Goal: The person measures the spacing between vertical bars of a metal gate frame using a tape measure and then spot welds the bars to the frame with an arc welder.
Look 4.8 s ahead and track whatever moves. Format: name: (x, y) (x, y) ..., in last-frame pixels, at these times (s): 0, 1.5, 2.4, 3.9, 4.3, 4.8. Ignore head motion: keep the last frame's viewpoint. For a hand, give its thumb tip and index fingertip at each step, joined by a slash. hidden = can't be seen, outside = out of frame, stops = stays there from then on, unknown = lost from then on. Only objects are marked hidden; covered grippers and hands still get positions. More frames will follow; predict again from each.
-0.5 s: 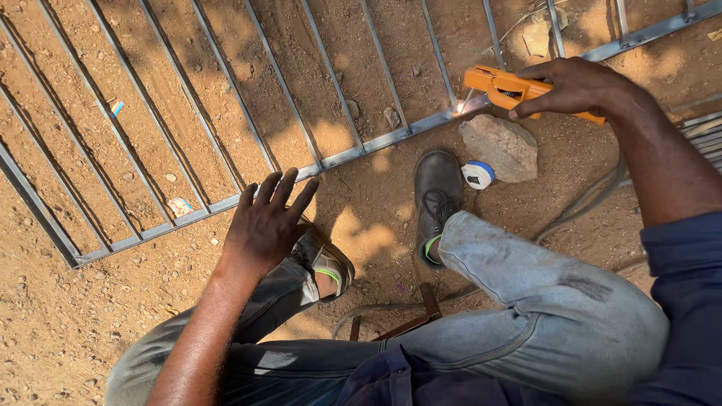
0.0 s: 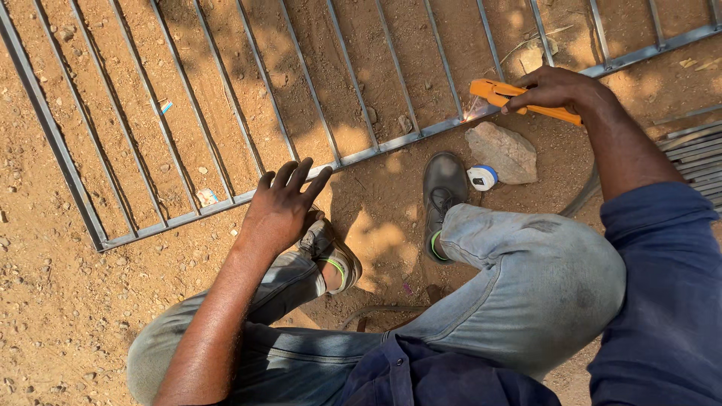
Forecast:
orange welding electrode holder: (517, 98) (540, 220) (570, 101) stops
left hand: (317, 218)/(326, 169) (364, 163)/(354, 99) (445, 148)/(451, 101) (448, 154)/(460, 107) stops
right hand: (508, 113)/(513, 89) (524, 218)/(539, 214) (567, 141)/(582, 85) (562, 130)/(573, 85) (564, 127)/(571, 92) (563, 130)/(574, 97)

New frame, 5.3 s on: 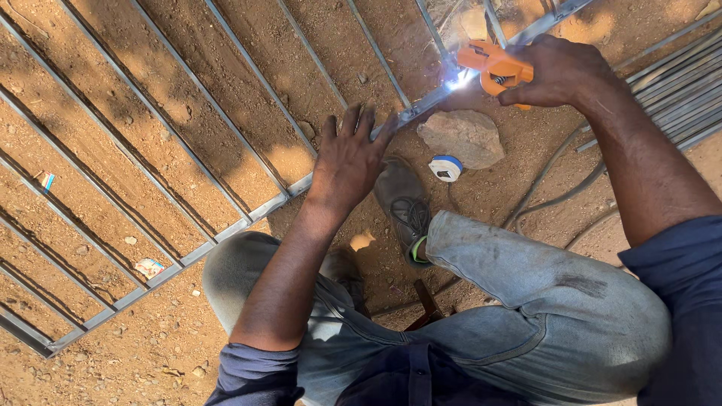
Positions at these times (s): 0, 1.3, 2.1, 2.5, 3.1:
orange welding electrode holder: (501, 68) (489, 68) (482, 70) (485, 70) (532, 65)
right hand: (505, 108)/(510, 55) (502, 113)/(501, 48) (498, 117)/(497, 54) (494, 117)/(500, 53) (528, 110)/(559, 45)

